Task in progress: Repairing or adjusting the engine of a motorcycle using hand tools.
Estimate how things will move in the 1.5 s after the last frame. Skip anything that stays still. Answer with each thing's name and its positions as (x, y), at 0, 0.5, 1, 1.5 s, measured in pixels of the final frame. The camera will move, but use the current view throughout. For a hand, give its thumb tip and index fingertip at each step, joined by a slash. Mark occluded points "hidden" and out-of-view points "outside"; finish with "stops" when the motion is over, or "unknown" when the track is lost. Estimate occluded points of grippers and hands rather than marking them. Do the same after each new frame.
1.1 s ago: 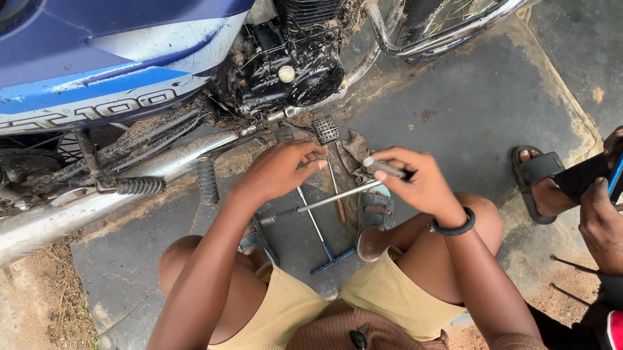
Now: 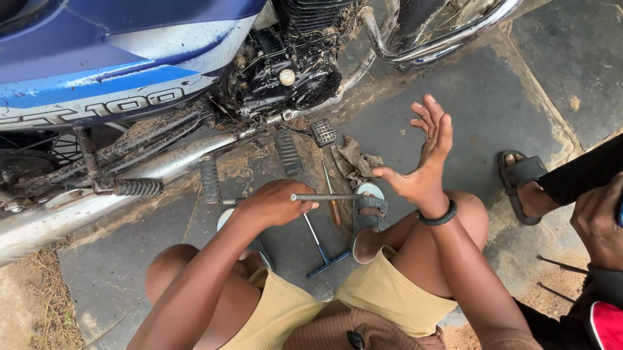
silver T-handle socket wrench: (310, 198) (276, 225) (282, 222) (281, 220)
left hand: (316, 205)/(302, 210) (267, 231)/(261, 233) (282, 229)/(275, 227) (277, 226)/(273, 224)
right hand: (392, 164)/(478, 107) (324, 151)/(319, 136) (265, 99)/(267, 60) (234, 111)/(247, 68)

